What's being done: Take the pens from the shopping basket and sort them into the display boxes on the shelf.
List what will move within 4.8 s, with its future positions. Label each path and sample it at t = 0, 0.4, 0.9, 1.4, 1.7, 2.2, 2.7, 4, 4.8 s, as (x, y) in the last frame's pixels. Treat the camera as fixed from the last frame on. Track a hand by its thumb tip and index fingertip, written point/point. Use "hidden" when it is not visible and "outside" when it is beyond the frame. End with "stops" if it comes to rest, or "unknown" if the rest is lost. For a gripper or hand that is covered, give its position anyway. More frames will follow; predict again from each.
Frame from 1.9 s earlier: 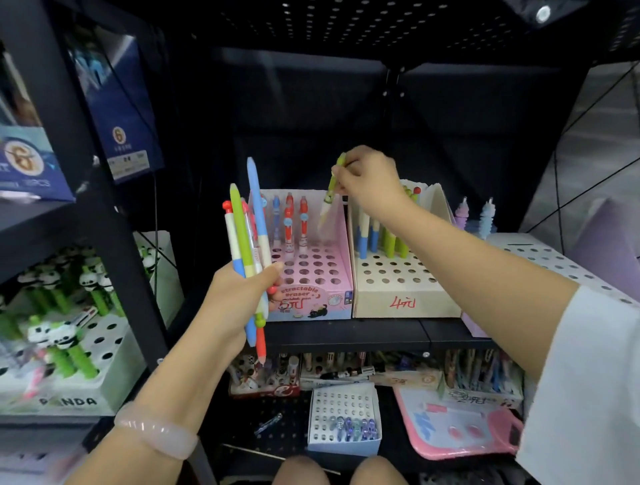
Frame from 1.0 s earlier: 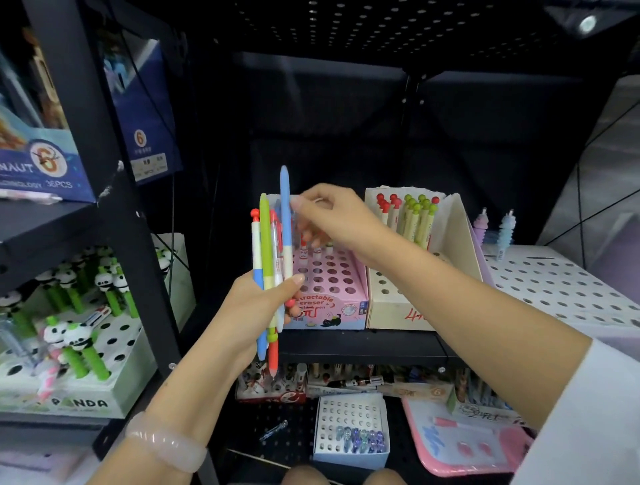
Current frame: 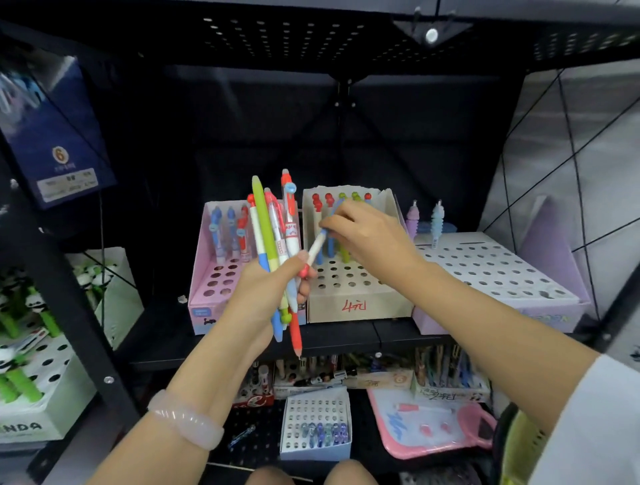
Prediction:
blue and white pen with pinkish-red ball top: (319, 240) (353, 213) (334, 223) (330, 226) stops
red retractable eraser pen: (291, 220) (283, 236) (286, 241) (292, 241) (290, 220) (253, 226) (262, 237) hidden (257, 235)
pink retractable eraser pen: (277, 228) (266, 238) (269, 244) (273, 246) (240, 247) (182, 252) (189, 255) (250, 230) (244, 241)
red and light blue pen with red ball top: (295, 330) (282, 333) (282, 337) (282, 342) (257, 344) (208, 352) (207, 356) (209, 319) (222, 310)
green pen with green ball top: (269, 245) (259, 252) (261, 259) (265, 261) (233, 263) (174, 273) (178, 277) (191, 280) (195, 282)
blue and white pen with red ball top: (264, 262) (253, 270) (255, 277) (259, 279) (226, 280) (169, 292) (172, 296) (183, 295) (188, 296)
left hand: (303, 249)/(307, 264) (288, 258)/(293, 262) (290, 265)/(295, 271) (292, 268)/(297, 274) (259, 262)/(270, 276) (200, 267)/(206, 281) (203, 272)/(209, 285) (211, 280)/(213, 288) (220, 275)/(229, 275)
right hand: (339, 240)/(331, 228) (345, 222)/(343, 223) (333, 231)/(335, 237) (299, 208)/(290, 223) (297, 180)/(290, 193) (252, 199)/(256, 202) (256, 214)/(263, 218) (251, 203)/(258, 204) (222, 242)/(226, 267)

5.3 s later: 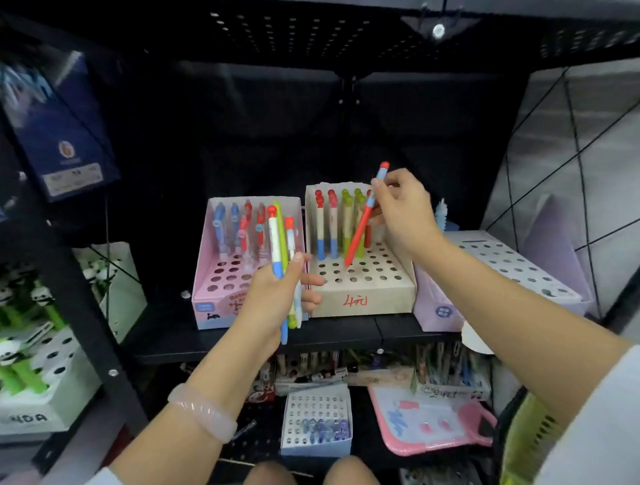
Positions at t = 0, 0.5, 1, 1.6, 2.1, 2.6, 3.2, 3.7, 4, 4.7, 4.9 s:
red and light blue pen with red ball top: (366, 215) (388, 202) (377, 211) stops
red retractable eraser pen: (293, 255) (323, 248) (324, 248) (317, 253) (274, 220) (262, 243) stops
green pen with green ball top: (284, 255) (320, 244) (318, 246) (311, 263) (191, 258) (159, 271) (234, 283) (370, 203) (361, 214) (351, 231) (347, 238)
blue and white pen with red ball top: (277, 270) (311, 256) (310, 259) (302, 264) (193, 273) (164, 288) (221, 285) (281, 273) (292, 275) (311, 263) (337, 202)
left hand: (300, 250)/(313, 257) (326, 242)/(336, 256) (326, 248)/(339, 260) (320, 246)/(333, 256) (223, 253)/(239, 265) (198, 269)/(208, 282) (257, 263)/(278, 278) (300, 253)/(313, 272) (303, 258)/(305, 273) (311, 261)/(322, 260) (300, 261)/(299, 236)
right hand: (375, 178)/(374, 186) (388, 175)/(397, 180) (389, 204)/(395, 206) (324, 224)/(303, 229) (284, 185)/(283, 182) (252, 229)/(261, 223) (271, 237)/(256, 213) (355, 228)/(357, 233) (349, 236)/(353, 245) (308, 240)/(309, 255) (343, 185)/(341, 198)

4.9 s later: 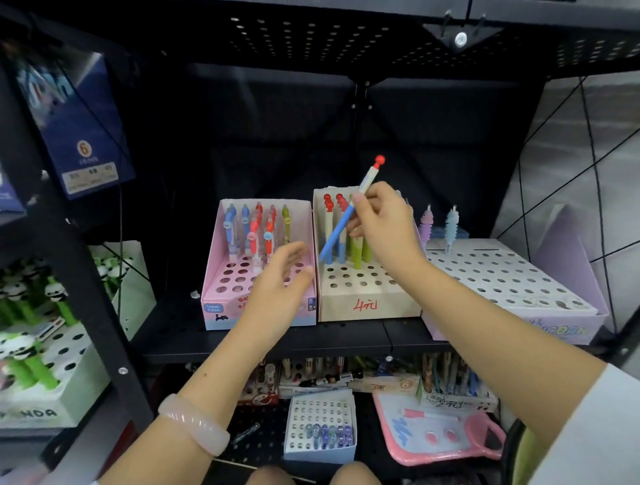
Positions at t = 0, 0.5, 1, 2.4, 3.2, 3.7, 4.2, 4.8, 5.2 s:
blue and white pen with red ball top: (352, 208) (335, 225) (332, 231) stops
green pen with green ball top: hidden hidden hidden hidden (619, 466) (616, 382) (471, 302) (351, 306) (361, 280)
pink retractable eraser pen: hidden hidden hidden hidden hidden hidden (483, 297) (371, 256) (343, 258)
blue unicorn pen: hidden hidden hidden hidden (598, 476) (587, 379) (442, 288) (340, 251) (325, 233)
pink unicorn pen with yellow mane: hidden hidden hidden hidden outside (623, 433) (444, 355) (337, 301) (332, 281)
red and light blue pen with red ball top: hidden hidden hidden outside outside outside (422, 463) (316, 414) (313, 400)
purple unicorn pen: hidden hidden hidden hidden hidden (590, 434) (430, 341) (320, 291) (313, 279)
left hand: (311, 265)/(311, 240) (293, 276)/(293, 246) (352, 285)/(359, 260) outside outside (624, 481)/(615, 455) (454, 368)/(451, 398) (338, 314)/(343, 342) (330, 298)/(331, 325)
right hand: (357, 190)/(354, 203) (334, 215)/(340, 223) (359, 258)/(355, 262) outside outside (581, 408)/(583, 417) (466, 309)/(423, 305) (357, 259)/(345, 256) (360, 249)/(334, 257)

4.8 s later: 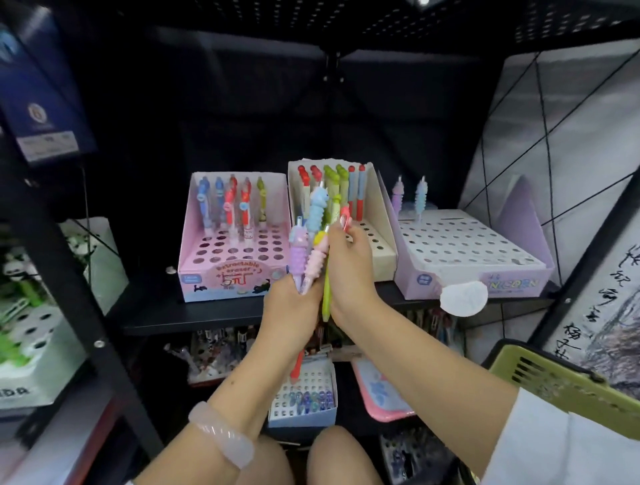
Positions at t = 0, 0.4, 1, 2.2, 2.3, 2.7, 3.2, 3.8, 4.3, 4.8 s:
green pen with green ball top: (328, 270) (337, 244) (358, 186) (347, 201) stops
pink retractable eraser pen: (346, 220) (320, 224) (283, 229) (278, 228) (267, 227) (239, 211) (229, 225) stops
blue unicorn pen: (316, 215) (302, 199) (257, 208) (250, 210) (237, 209) (175, 218) (185, 217) (390, 184) (452, 186) (434, 193)
pink unicorn pen with yellow mane: (315, 263) (308, 243) (263, 247) (253, 250) (238, 250) (178, 259) (179, 262) (321, 231) (385, 205) (393, 209)
red and light blue pen with red ball top: (298, 362) (294, 350) (262, 334) (257, 341) (243, 343) (193, 354) (187, 361) (310, 313) (373, 265) (383, 264)
purple unicorn pen: (298, 255) (291, 243) (245, 248) (238, 254) (225, 254) (169, 264) (172, 265) (304, 232) (359, 209) (366, 215)
left hand: (316, 277)/(321, 300) (308, 263)/(309, 285) (276, 261)/(285, 276) (273, 263)/(285, 286) (260, 262)/(277, 289) (209, 272)/(221, 282) (213, 274)/(219, 297) (331, 252)/(327, 266) (384, 229)/(387, 232) (392, 235)/(396, 241)
right hand: (332, 224)/(322, 222) (335, 215)/(311, 224) (348, 172)/(357, 193) (281, 204)/(269, 219) (269, 199)/(261, 215) (241, 186)/(243, 188) (200, 186)/(199, 193) (408, 157)/(395, 171) (460, 169)/(461, 170) (435, 181)/(438, 185)

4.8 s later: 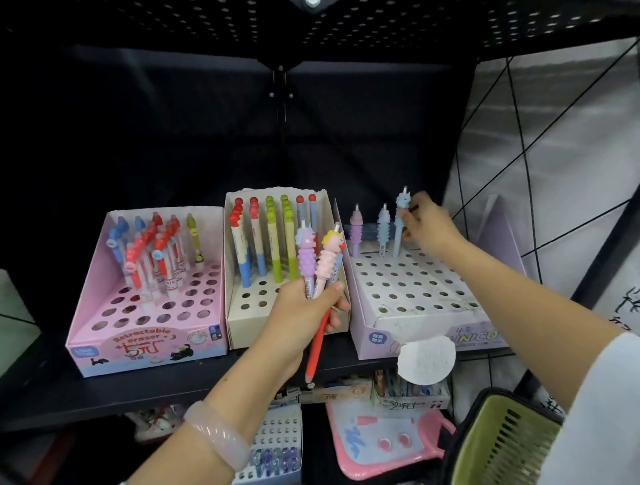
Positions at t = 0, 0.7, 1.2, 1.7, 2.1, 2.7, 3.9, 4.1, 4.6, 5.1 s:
pink unicorn pen with yellow mane: (327, 260) (327, 245) (446, 213) (431, 221) (426, 223) (420, 227) stops
red and light blue pen with red ball top: (322, 325) (316, 333) (340, 300) (338, 306) (323, 312) (341, 204) (303, 229) stops
purple unicorn pen: (306, 260) (297, 262) (321, 249) (318, 256) (302, 264) (262, 277) (347, 211) (391, 199) (377, 211) (369, 222)
left hand: (339, 282)/(343, 292) (333, 284)/(337, 292) (347, 264)/(362, 267) (346, 271)/(360, 274) (332, 278)/(344, 278) (280, 280)/(291, 296) (308, 269)/(318, 253) (319, 276)/(325, 249) (318, 279)/(326, 255) (315, 282)/(323, 259)
right hand: (399, 207)/(404, 211) (330, 215)/(321, 229) (450, 186)/(451, 189) (429, 204)/(432, 205) (416, 211)/(417, 206) (359, 162)/(356, 174) (362, 179)/(350, 188) (396, 175)/(396, 178) (377, 191)/(382, 198) (367, 211)/(376, 226)

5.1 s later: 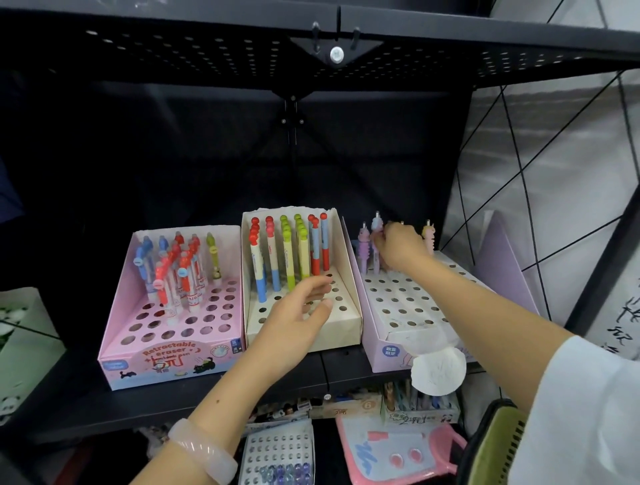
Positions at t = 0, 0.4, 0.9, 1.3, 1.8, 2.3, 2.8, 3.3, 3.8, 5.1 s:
blue unicorn pen: hidden hidden hidden hidden hidden hidden outside outside outside (444, 226)
bunch of blue and pink unicorn pens: hidden hidden hidden hidden hidden hidden outside outside outside (328, 299)
left hand: (331, 297)/(338, 274) (338, 301)/(348, 281) (381, 313)/(397, 296) (537, 449)/(550, 426) outside outside outside outside (540, 484)/outside (344, 287)/(350, 281)
right hand: (375, 227)/(383, 242) (383, 265)/(380, 255) (406, 266)/(401, 275) (553, 386)/(532, 391) outside outside outside (573, 470)/(566, 456) (551, 450)/(519, 455) (448, 209)/(450, 213)

